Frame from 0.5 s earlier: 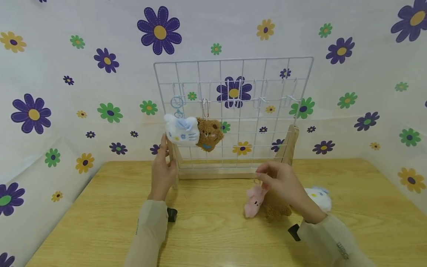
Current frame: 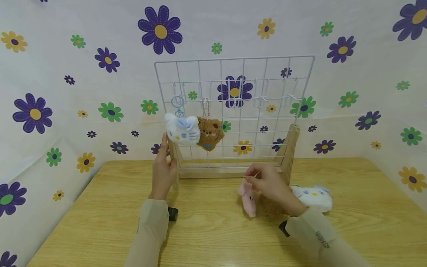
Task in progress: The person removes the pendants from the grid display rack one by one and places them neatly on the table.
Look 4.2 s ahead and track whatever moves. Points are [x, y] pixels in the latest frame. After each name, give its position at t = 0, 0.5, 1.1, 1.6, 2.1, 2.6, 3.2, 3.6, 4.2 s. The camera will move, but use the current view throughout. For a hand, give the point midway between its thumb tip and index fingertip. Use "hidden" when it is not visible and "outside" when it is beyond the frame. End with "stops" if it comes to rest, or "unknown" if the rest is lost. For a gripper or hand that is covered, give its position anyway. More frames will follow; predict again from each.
right hand: [246, 177] [238, 191] [246, 197] [254, 172] [255, 158] [250, 147] [240, 134] [234, 128] [226, 122]

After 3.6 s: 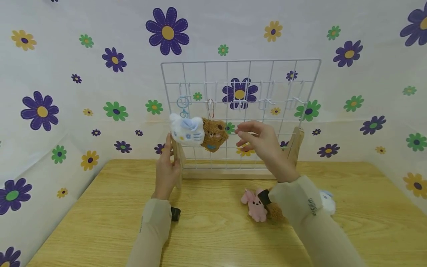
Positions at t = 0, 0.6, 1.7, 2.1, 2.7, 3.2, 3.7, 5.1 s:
right hand: [238, 130] [230, 123] [223, 115] [220, 113] [217, 112] [216, 113] [216, 111] [213, 108]

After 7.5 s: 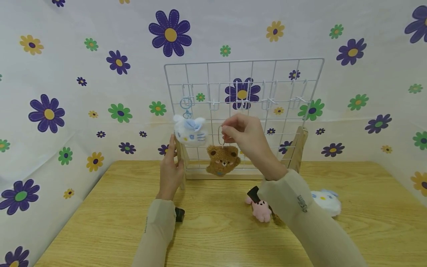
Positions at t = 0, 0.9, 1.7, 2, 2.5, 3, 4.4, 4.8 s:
brown plush bear pendant with blue patch: [223, 160] [228, 170] [233, 181] [233, 185] [237, 192] [239, 203] [236, 204] [226, 209]
right hand: [224, 128] [230, 139] [234, 151] [235, 156] [238, 163] [240, 175] [232, 173] [227, 184]

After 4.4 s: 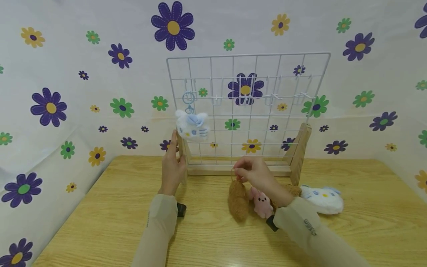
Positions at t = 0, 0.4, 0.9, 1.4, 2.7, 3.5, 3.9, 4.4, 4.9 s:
brown plush bear pendant with blue patch: [238, 200] [228, 205] [225, 207] [227, 207] [235, 205] stops
right hand: [234, 169] [229, 181] [221, 197] [227, 198] [240, 182] [246, 157] [240, 147] [234, 137] [228, 128]

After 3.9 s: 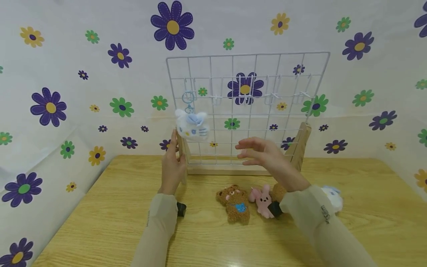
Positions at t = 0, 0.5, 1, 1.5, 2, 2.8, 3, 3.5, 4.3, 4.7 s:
right hand: [239, 147] [234, 136] [228, 127] [222, 118] [216, 112] [202, 107] [201, 106] [197, 103] [190, 100] [191, 100]

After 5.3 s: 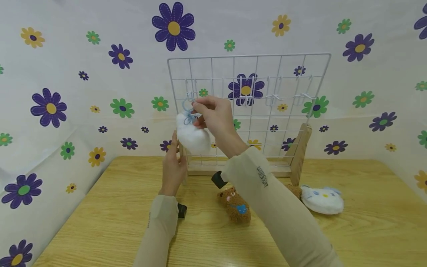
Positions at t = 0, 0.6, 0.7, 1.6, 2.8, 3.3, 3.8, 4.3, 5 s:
white plush cat pendant with blue ring: [193, 136] [203, 147] [205, 151] [210, 157] [215, 172] [216, 180] [215, 182] [209, 194] [200, 209]
right hand: [195, 105] [207, 118] [208, 119] [214, 129] [219, 142] [220, 151] [218, 155] [213, 165] [207, 181]

